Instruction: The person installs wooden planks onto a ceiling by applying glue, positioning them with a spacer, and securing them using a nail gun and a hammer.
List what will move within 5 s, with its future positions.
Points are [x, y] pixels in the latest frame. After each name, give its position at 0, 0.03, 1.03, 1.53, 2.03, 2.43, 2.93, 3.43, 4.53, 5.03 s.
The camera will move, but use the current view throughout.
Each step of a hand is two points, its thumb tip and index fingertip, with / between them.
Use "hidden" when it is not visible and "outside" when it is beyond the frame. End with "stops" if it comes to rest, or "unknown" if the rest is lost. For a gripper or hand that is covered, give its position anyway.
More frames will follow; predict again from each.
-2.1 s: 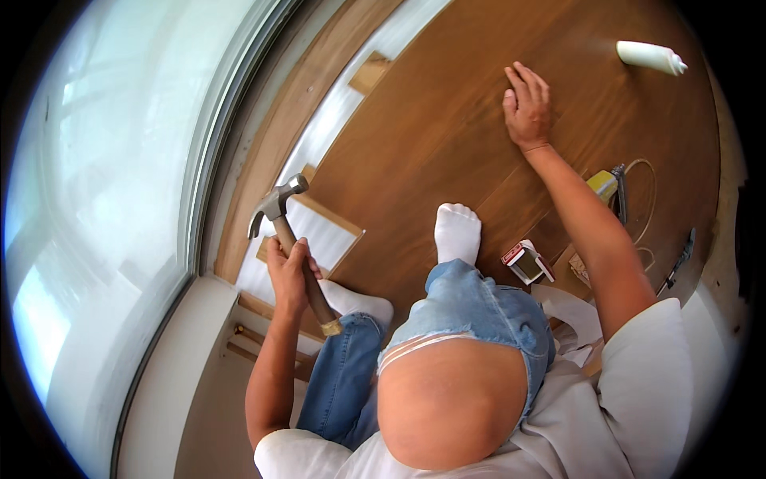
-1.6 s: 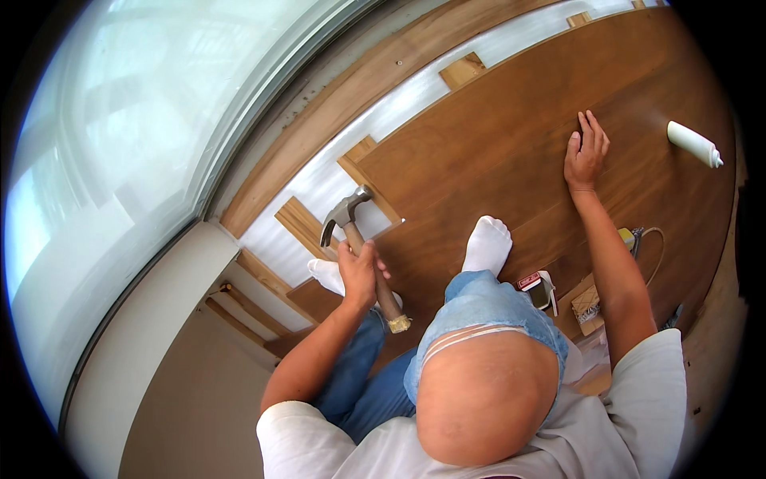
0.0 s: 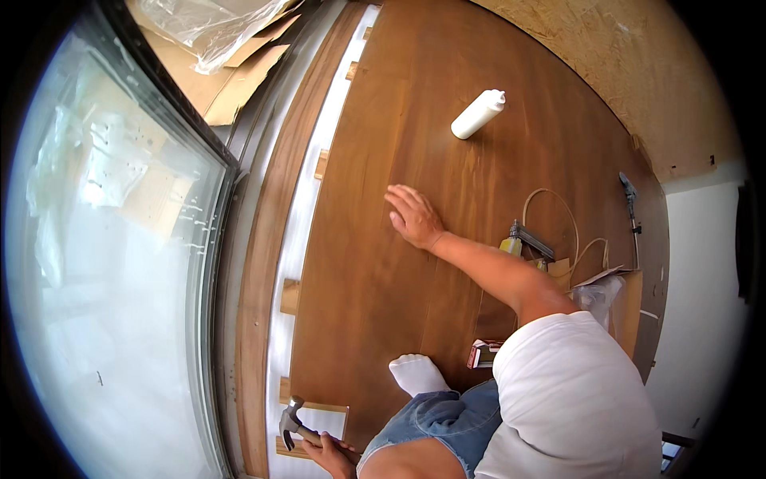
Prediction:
claw hammer with wooden handle: [310, 436] [307, 432] [293, 120] [308, 118] [298, 174] [275, 391] [328, 437] [331, 435] [307, 459] [293, 446]
left hand: [323, 431]/[317, 432] [321, 428]/[314, 429] [296, 133]/[285, 125] [308, 135]/[297, 128] [302, 205]/[285, 196] [293, 398]/[274, 386] [340, 425]/[323, 425] [346, 421]/[330, 421] [320, 450]/[305, 446] [303, 445]/[290, 445]
right hand: [395, 215]/[389, 197] [397, 204]/[392, 185] [400, 174]/[393, 154] [399, 175]/[393, 155] [403, 176]/[395, 155] [400, 161]/[396, 143] [400, 159]/[398, 141] [401, 157]/[398, 140] [402, 156]/[398, 138] [401, 261]/[392, 243]

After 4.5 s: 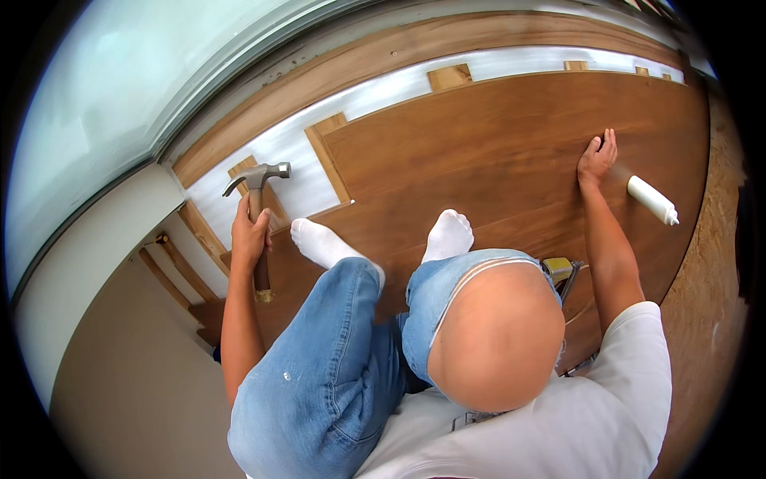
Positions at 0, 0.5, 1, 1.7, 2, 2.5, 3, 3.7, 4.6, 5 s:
claw hammer with wooden handle: [255, 206] [252, 180] [255, 174] [257, 183] stops
yellow pneumatic nail gun: [560, 273] [560, 273] [560, 273] [583, 255] [562, 193] [324, 188] [332, 182] [315, 158] [310, 143] [508, 111]
left hand: [268, 209]/[256, 191] [254, 188]/[242, 177] [255, 182]/[243, 169] [251, 292]/[240, 291] [267, 295]/[255, 296] [275, 296]/[260, 298] [275, 295]/[259, 298] [276, 294]/[260, 297] [275, 297]/[261, 301] [280, 291]/[260, 303]
right hand: [598, 138]/[608, 129] [526, 174]/[538, 159] [526, 292]/[545, 292] [573, 280]/[597, 260] [579, 233]/[584, 184] [370, 183]/[378, 175] [375, 168]/[377, 161] [357, 141]/[359, 135] [363, 135]/[370, 127] [526, 137]/[536, 144]

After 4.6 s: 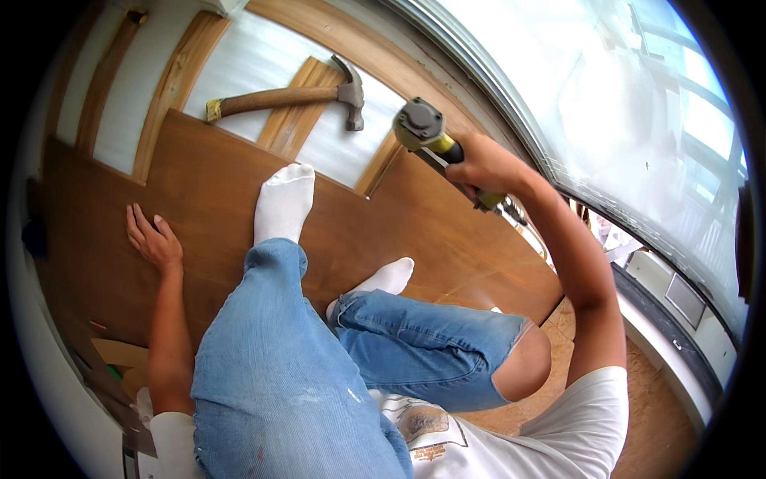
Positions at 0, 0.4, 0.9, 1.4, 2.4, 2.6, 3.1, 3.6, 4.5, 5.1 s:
yellow pneumatic nail gun: [434, 141] [508, 225] [530, 225] [512, 201] [519, 202] [520, 202] [521, 221] [515, 221] [516, 220] [534, 235]
left hand: [156, 214]/[135, 205] [158, 210]/[121, 206] [195, 185]/[172, 181] [540, 172]/[521, 173] [534, 166]/[531, 174] [537, 170]/[534, 179] [540, 196]/[534, 202] [534, 197]/[530, 204] [533, 194]/[530, 200] [543, 194]/[523, 194]
right hand: [457, 173]/[459, 172] [510, 246]/[509, 252] [536, 240]/[531, 242] [520, 211]/[519, 217] [529, 216]/[530, 223] [531, 217]/[532, 224] [529, 232]/[530, 239] [525, 233]/[524, 236] [525, 232]/[525, 237] [537, 245]/[536, 251]

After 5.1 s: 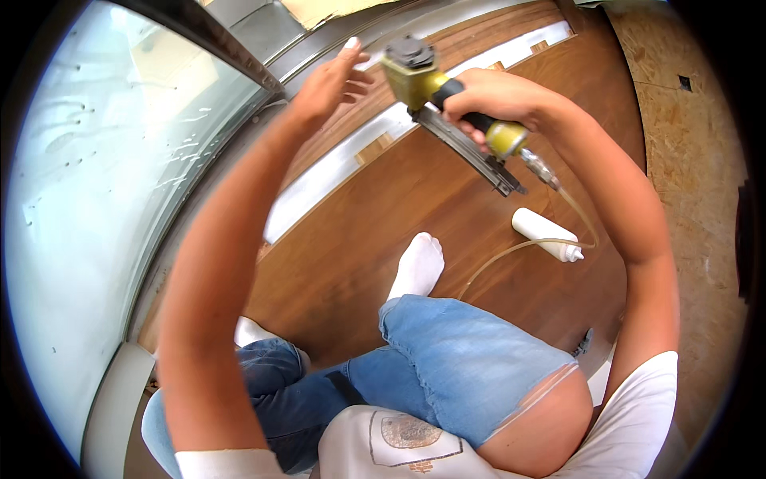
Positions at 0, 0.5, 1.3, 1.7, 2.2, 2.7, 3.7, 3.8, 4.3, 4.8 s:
yellow pneumatic nail gun: [440, 93] [560, 59] [528, 54] [529, 57] [532, 55] [589, 122] [544, 54] [543, 51] [541, 49] [570, 74]
left hand: [352, 42]/[364, 64] [382, 79]/[363, 114] [514, 0]/[525, 11] [508, 2]/[519, 11] outside/[518, 7] [480, 112]/[458, 98] outside/[527, 5] outside/[525, 5] [519, 0]/[527, 6] [499, 32]/[489, 37]
right hand: [455, 113]/[469, 122] [580, 67]/[578, 70] [553, 60]/[562, 64] [555, 64]/[566, 69] [556, 59]/[559, 65] [593, 147]/[611, 118] [566, 52]/[571, 57] [566, 51]/[574, 56] [565, 53]/[563, 60] [595, 95]/[580, 66]

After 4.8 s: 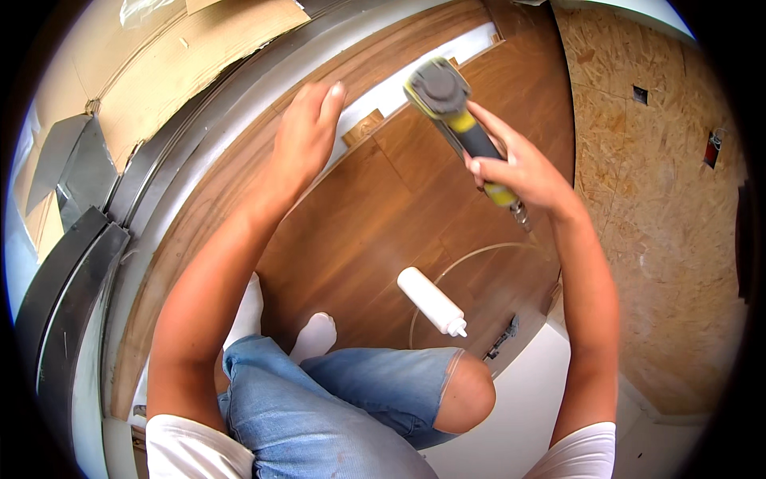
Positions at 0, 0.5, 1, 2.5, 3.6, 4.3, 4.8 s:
yellow pneumatic nail gun: [455, 117] [497, 203] [485, 209] stops
white glue bottle: [431, 301] [431, 301] [431, 301] [556, 162] [311, 116] [189, 256] [186, 275]
left hand: [338, 95]/[334, 97] [316, 188]/[298, 179] [286, 193]/[283, 181] [248, 173]/[250, 131] [186, 316]/[173, 310] [213, 356]/[198, 363] [214, 355]/[198, 363]
right hand: [471, 168]/[464, 113] [474, 227]/[507, 205] [458, 228]/[491, 209] [546, 177]/[541, 137] [314, 129]/[306, 76] [187, 266]/[182, 225] [183, 286]/[179, 252]

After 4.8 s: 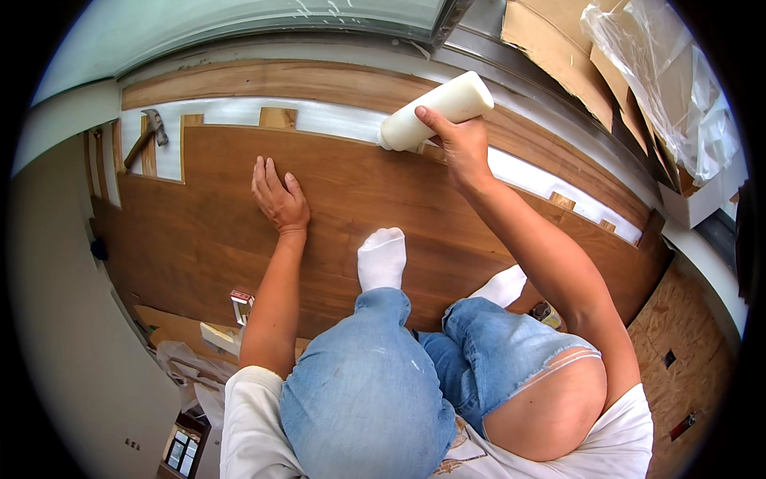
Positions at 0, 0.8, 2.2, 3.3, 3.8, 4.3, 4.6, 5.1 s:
white glue bottle: [436, 111] [564, 162] [649, 222] [619, 304] [617, 313] hidden hidden hidden
left hand: [288, 173]/[269, 157] [281, 172]/[265, 156] [254, 173]/[236, 159] [262, 174]/[245, 159] [280, 181]/[267, 161] [316, 336]/[303, 330] [329, 355]/[320, 352] [276, 396]/[271, 403]
right hand: [420, 110]/[434, 100] [563, 159]/[565, 153] [646, 228]/[658, 214] [624, 306]/[619, 294] [608, 303]/[611, 306] [608, 187]/[603, 185] [599, 157]/[597, 154] [592, 135]/[593, 139]

